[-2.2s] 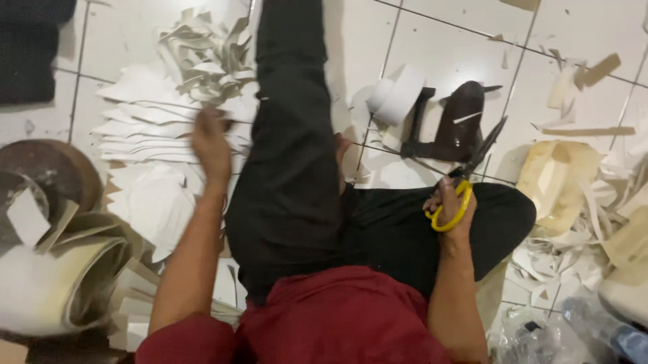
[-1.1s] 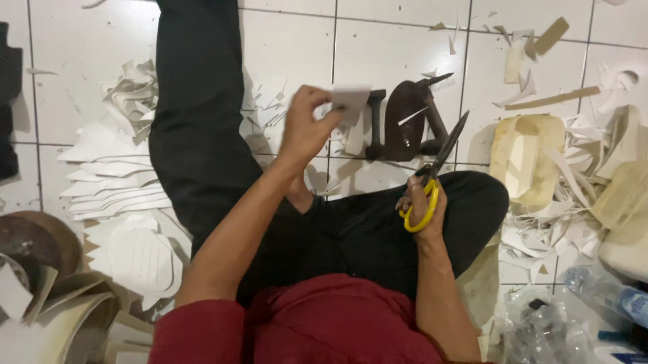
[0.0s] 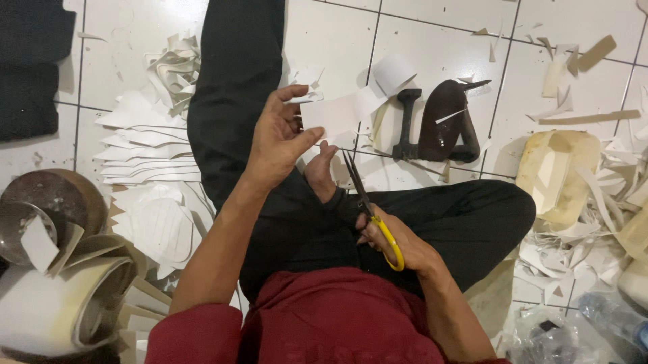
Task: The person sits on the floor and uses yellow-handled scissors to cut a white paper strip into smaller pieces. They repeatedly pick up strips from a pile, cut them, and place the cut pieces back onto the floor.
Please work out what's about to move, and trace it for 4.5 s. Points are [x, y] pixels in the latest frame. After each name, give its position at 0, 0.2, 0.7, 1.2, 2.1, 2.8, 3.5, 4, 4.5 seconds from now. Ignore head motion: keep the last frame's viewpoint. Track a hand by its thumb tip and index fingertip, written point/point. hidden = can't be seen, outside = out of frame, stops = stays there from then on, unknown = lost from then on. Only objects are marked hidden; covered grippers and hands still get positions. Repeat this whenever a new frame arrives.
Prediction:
yellow-handled scissors: [369, 210] [362, 202] [357, 186] [354, 187] [353, 187] [353, 186] [349, 191] [378, 188] [375, 188]
small white paper piece: hidden hidden hidden hidden hidden hidden [304, 131] [322, 120] [322, 120]
left hand: [319, 133]/[305, 90] [313, 125]/[300, 110] [313, 134]/[316, 110] [321, 136]/[313, 107] [323, 139]/[313, 112] [318, 141]/[312, 117] [296, 138]/[287, 114] [309, 161]/[306, 146] unknown
right hand: [364, 223]/[360, 229] [356, 211]/[354, 218] [353, 196]/[351, 208] [348, 199]/[344, 206] [345, 199]/[344, 200] [346, 196]/[352, 207] [347, 199]/[355, 216] [369, 195]/[370, 209] [368, 191]/[363, 206]

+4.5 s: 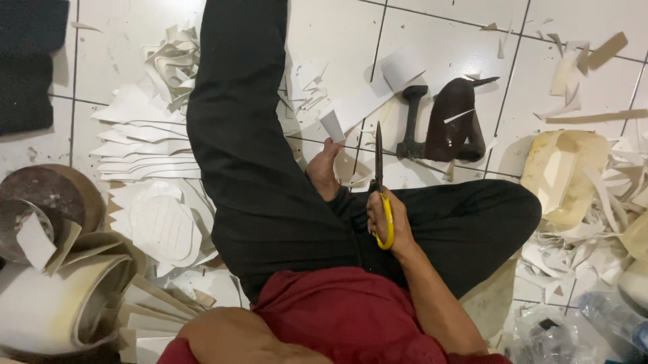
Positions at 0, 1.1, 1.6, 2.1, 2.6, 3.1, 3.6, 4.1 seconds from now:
yellow-handled scissors: [380, 188] [402, 173] [399, 175] [394, 163] [353, 210] [350, 195] [361, 217] [402, 178]
rolled white paper strip: [373, 95] [372, 132] [373, 127] [372, 127] [352, 109] [355, 105] [354, 104] [362, 125]
right hand: [373, 191]/[367, 205] [370, 181]/[381, 186] [370, 184]/[380, 188] [361, 173]/[373, 175] [355, 223]/[341, 234] [349, 204]/[342, 215] [352, 233]/[351, 228] [368, 183]/[380, 184]

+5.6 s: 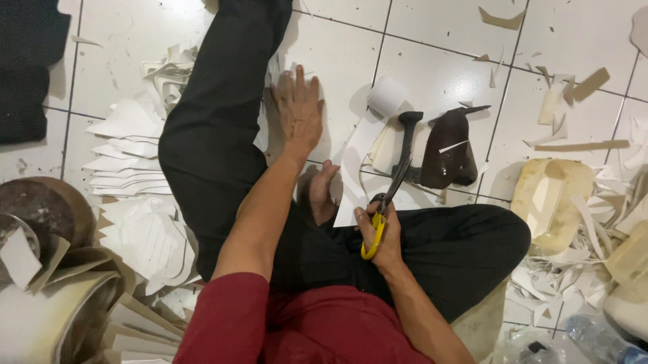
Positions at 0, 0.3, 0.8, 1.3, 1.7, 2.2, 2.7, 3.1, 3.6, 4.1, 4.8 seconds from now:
yellow-handled scissors: [385, 204] [384, 204] [384, 204] [383, 206] [386, 239] [387, 239] [386, 238] [391, 207] [388, 203] [392, 214] [344, 210]
rolled white paper strip: [360, 144] [360, 142] [360, 149] [361, 146] [400, 101] [405, 97] [399, 99] [392, 97] [383, 105] [362, 149] [332, 147]
small bunch of white paper scraps: [283, 73] [278, 76] [279, 83] [280, 89] [281, 95] [278, 81] [241, 80] stops
left hand: [320, 101]/[316, 77] [324, 93]/[316, 70] [358, 113]/[355, 79] [273, 148]/[259, 104] [308, 175]/[308, 156] [298, 124]/[299, 95] [282, 121]/[266, 94] [261, 122]/[235, 99] [245, 131]/[235, 116] [304, 236]/[297, 208] [287, 204]/[280, 180]
right hand: [357, 211]/[369, 210] [358, 210]/[369, 211] [360, 213]/[370, 214] [357, 213]/[367, 214] [365, 230]/[376, 202] [364, 225]/[375, 201] [364, 225]/[373, 204] [368, 225]/[371, 209] [366, 213]/[371, 209] [361, 218]/[372, 217] [316, 222]/[325, 216]

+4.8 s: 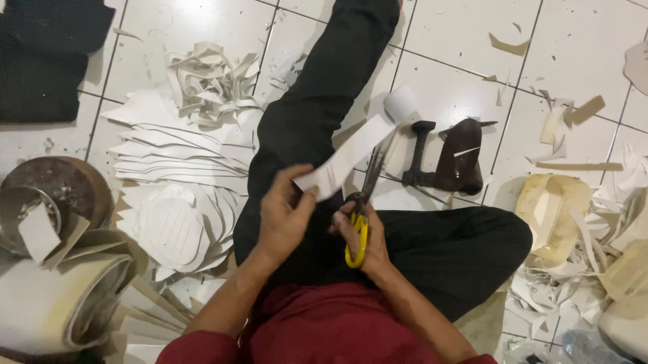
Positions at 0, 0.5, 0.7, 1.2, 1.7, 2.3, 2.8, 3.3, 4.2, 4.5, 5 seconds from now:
yellow-handled scissors: [361, 206] [350, 226] [349, 221] [346, 217] [344, 217] [344, 217] [346, 217] [345, 211] [404, 216] [370, 220] [355, 210]
rolled white paper strip: [359, 144] [353, 121] [353, 124] [356, 134] [354, 136] [353, 136] [354, 133] [363, 127] [363, 127] [367, 129] [355, 128]
left hand: [314, 193]/[309, 170] [307, 139]/[307, 127] [313, 147]/[307, 125] [317, 172]/[307, 149] [317, 175]/[310, 155] [316, 176]/[309, 156] [316, 176]/[308, 157] [321, 181]/[312, 161] [369, 178]/[361, 153] [342, 159]/[339, 154] [321, 151]/[317, 123]
right hand: [334, 216]/[342, 212] [347, 233]/[336, 241] [344, 228]/[338, 240] [340, 226]/[332, 238] [339, 226]/[333, 239] [339, 225]/[335, 239] [338, 224]/[339, 243] [338, 219]/[339, 236] [396, 222]/[380, 231] [366, 226]/[358, 241] [350, 215]/[349, 230]

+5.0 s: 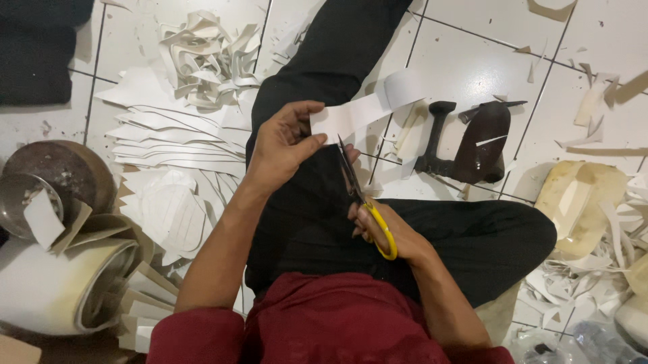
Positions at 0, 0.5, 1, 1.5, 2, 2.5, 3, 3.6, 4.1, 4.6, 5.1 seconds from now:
yellow-handled scissors: [363, 200] [362, 192] [361, 193] [358, 193] [361, 196] [358, 190] [401, 192] [391, 197] [362, 203] [360, 197] [359, 195]
rolled white paper strip: [364, 110] [368, 113] [368, 112] [368, 112] [368, 112] [373, 109] stops
left hand: [326, 137]/[322, 105] [322, 139]/[329, 116] [330, 146]/[328, 117] [329, 146]/[326, 118] [329, 149]/[327, 121] [335, 157]/[331, 137] [352, 159]/[352, 144] [347, 138]/[346, 131] [334, 134]/[332, 106] [337, 143]/[333, 117] [339, 145]/[333, 119]
right hand: [358, 207]/[356, 221] [355, 201]/[356, 215] [356, 201]/[356, 215] [351, 205]/[350, 210] [355, 201]/[362, 219] [350, 198]/[352, 210] [385, 198]/[382, 208] [376, 201]/[376, 215] [358, 211]/[349, 227] [355, 203]/[348, 218] [351, 205]/[344, 215]

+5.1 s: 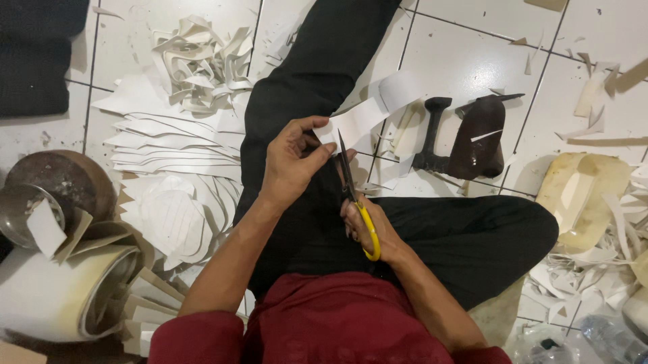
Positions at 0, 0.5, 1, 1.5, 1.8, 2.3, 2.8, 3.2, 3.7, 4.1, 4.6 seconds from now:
yellow-handled scissors: [354, 196] [355, 196] [358, 194] [420, 196] [408, 189] [395, 189] [356, 203] [354, 198] [352, 193] stops
left hand: [332, 147]/[324, 121] [332, 148]/[325, 123] [339, 161]/[332, 137] [360, 154]/[371, 125] [345, 150]/[334, 137] [356, 139]/[342, 141] [309, 123]/[309, 113] [308, 133]/[309, 110] [319, 143]/[313, 120] [322, 145]/[317, 125] [330, 156]/[326, 135]
right hand: [346, 207]/[340, 216] [348, 205]/[347, 223] [349, 200]/[347, 219] [407, 202]/[393, 208] [398, 196]/[384, 205] [385, 194]/[374, 209] [349, 212]/[348, 227] [345, 206]/[349, 219] [345, 204]/[344, 216] [347, 203]/[345, 219] [346, 199]/[350, 214]

